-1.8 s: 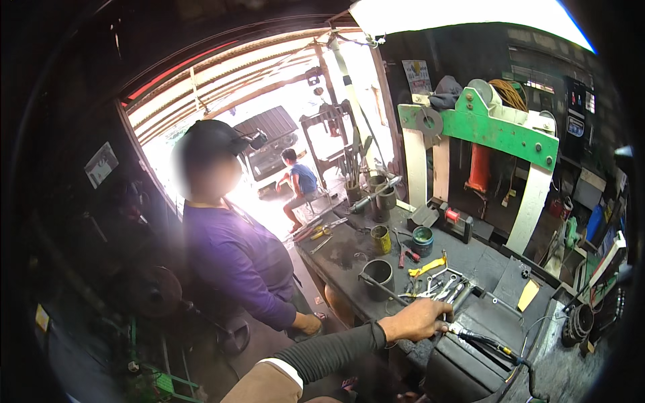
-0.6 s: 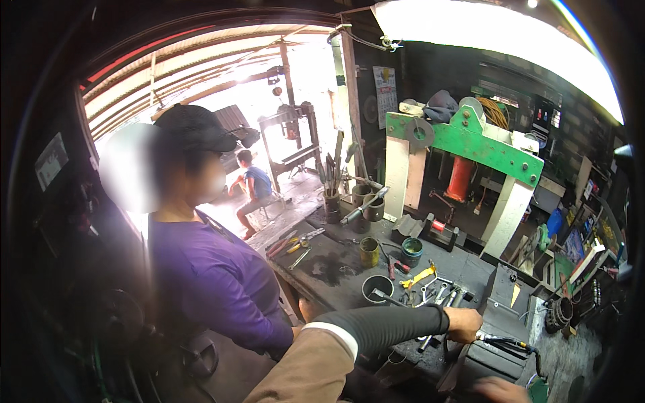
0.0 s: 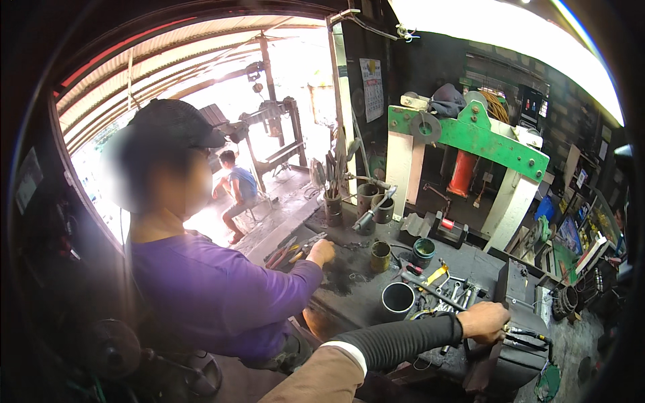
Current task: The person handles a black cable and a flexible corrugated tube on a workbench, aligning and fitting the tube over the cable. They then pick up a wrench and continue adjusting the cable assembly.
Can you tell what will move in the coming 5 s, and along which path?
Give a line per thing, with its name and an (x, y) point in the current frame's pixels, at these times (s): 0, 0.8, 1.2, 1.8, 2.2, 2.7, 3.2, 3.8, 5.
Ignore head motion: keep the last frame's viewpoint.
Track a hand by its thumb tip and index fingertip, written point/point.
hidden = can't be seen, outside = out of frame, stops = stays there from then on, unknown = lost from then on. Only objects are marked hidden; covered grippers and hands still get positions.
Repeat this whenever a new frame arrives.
left hand: (499, 334)/(496, 326) (483, 330)/(484, 321) (435, 322)/(433, 298) unknown
right hand: outside outside (435, 398)/(431, 387) (408, 386)/(399, 388) outside outside outside outside/(369, 402) outside/(380, 397)

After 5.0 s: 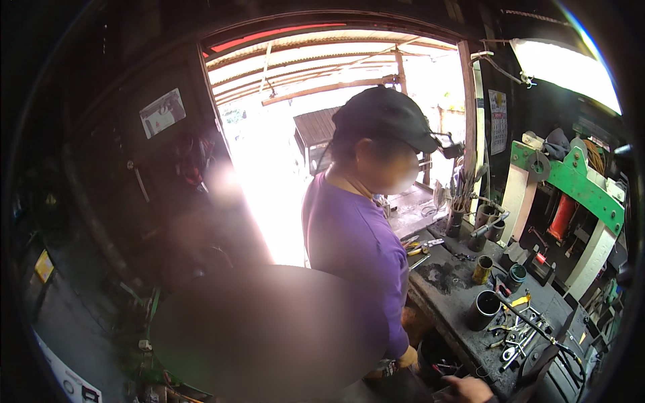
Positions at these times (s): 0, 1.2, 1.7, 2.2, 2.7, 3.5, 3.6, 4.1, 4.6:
roll of black electrical tape: hidden hidden hidden hidden hidden (504, 322) (506, 328) (501, 356) (507, 363)
left hand: outside (369, 393)/(365, 395) (447, 367)/(448, 361) (488, 364)/(488, 359) (492, 357)/(491, 354) (500, 339)/(501, 332) (505, 330)/(505, 321) (506, 348)/(502, 347) (511, 354)/(510, 357)
right hand: (442, 396)/(444, 380) outside outside/(472, 398) outside unknown

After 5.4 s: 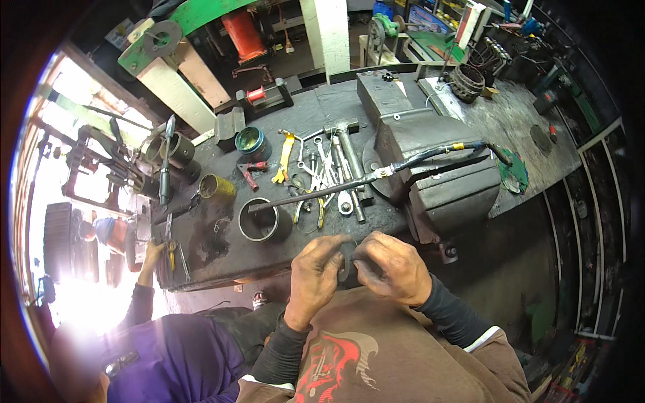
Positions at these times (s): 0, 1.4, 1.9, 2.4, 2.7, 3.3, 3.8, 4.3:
black cable: (383, 173) (377, 175) (377, 174) (383, 172) (379, 151) (394, 161) (370, 175) (399, 175)
roll of black electrical tape: (348, 262) (375, 207) (379, 200) (395, 205) (385, 151) (384, 171) (383, 187) (385, 192)
left hand: (339, 259)/(347, 239) (360, 196)/(350, 183) (364, 183)/(360, 166) (368, 183)/(360, 174) (379, 173)/(376, 172) (387, 158)/(371, 163) (373, 190)/(374, 178) (392, 167)/(370, 187)
right hand: (361, 267)/(358, 256) (369, 223)/(381, 206) (366, 209)/(384, 193) (377, 215)/(395, 198) (368, 159)/(376, 128) (383, 174)/(393, 153) (374, 186)/(375, 170) (372, 193)/(384, 177)

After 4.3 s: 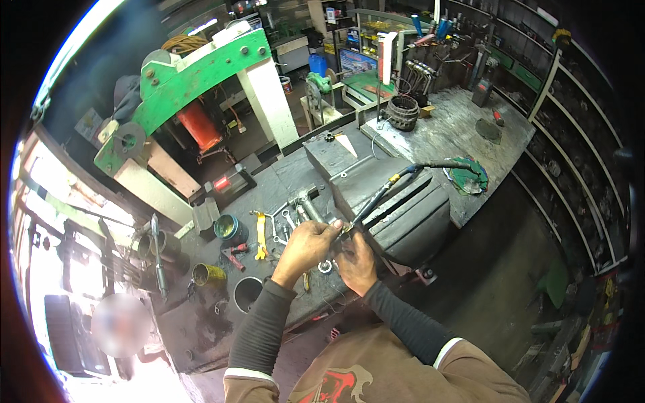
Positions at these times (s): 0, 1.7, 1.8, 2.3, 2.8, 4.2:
black cable: (348, 229) (343, 225) (341, 225) (356, 217) (339, 224) (336, 230)
roll of black electrical tape: (346, 245) (338, 237) (344, 239) (335, 213) (349, 243) (325, 216)
left hand: (341, 224)/(329, 245) (337, 218)/(325, 237) (335, 226)/(326, 233) (337, 227)/(329, 237) (331, 234)/(325, 224) (328, 233)/(318, 246)
right hand: (335, 249)/(341, 232) (338, 242)/(347, 233) (342, 247)/(353, 238) (341, 232)/(352, 226) (347, 249)/(361, 240) (343, 258)/(347, 234)

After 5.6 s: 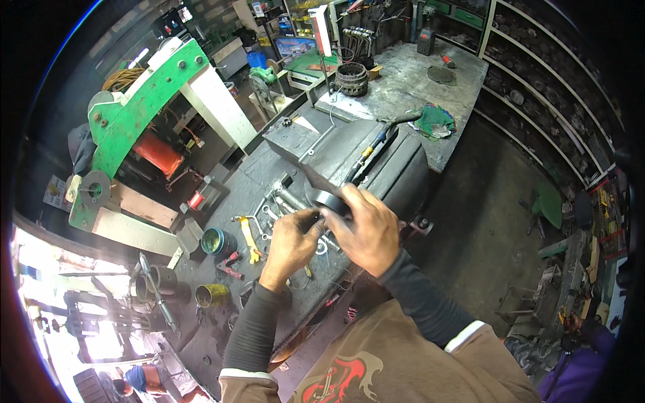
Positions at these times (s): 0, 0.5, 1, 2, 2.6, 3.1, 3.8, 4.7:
black cable: (348, 181) (328, 210) (323, 214) (330, 208) (327, 210) (334, 197) (306, 196) (294, 194)
roll of black electrical tape: (330, 203) (314, 200) (341, 234) (337, 225) (334, 218) (306, 204) (314, 215) hidden
left hand: (325, 220)/(317, 216) (314, 210)/(319, 228) (317, 224)/(314, 225) (320, 226)/(311, 220) (317, 219)/(312, 221) (314, 215)/(309, 225) (300, 203)/(300, 203) (303, 205)/(290, 197)
right hand: (334, 215)/(344, 202) (326, 231)/(319, 202) (338, 243)/(347, 228) (330, 236)/(344, 227) (323, 227)/(326, 211) (330, 221)/(331, 207) (307, 214)/(317, 212) (298, 274)/(300, 261)

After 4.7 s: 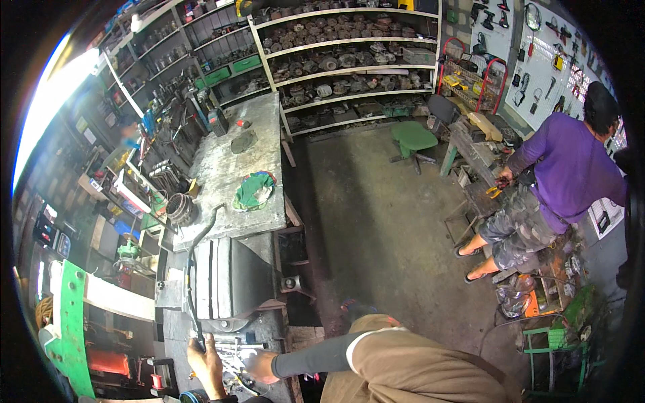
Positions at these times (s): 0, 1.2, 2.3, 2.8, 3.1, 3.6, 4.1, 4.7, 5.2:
left hand: (209, 338)/(200, 338) (201, 338)/(182, 334) (331, 154)/(330, 153) (356, 130)/(355, 131) (347, 126)/(347, 128) (353, 96)/(354, 99) (332, 106)/(330, 109) (355, 101)/(355, 103) (385, 112)/(385, 107)
right hand: (260, 382)/(254, 371) (388, 261)/(390, 255) (408, 233)/(413, 238) (424, 182)/(425, 186) (413, 175)/(413, 176) (411, 171)/(410, 174) (405, 152)/(403, 154) (384, 144)/(384, 148) (376, 135)/(375, 137)

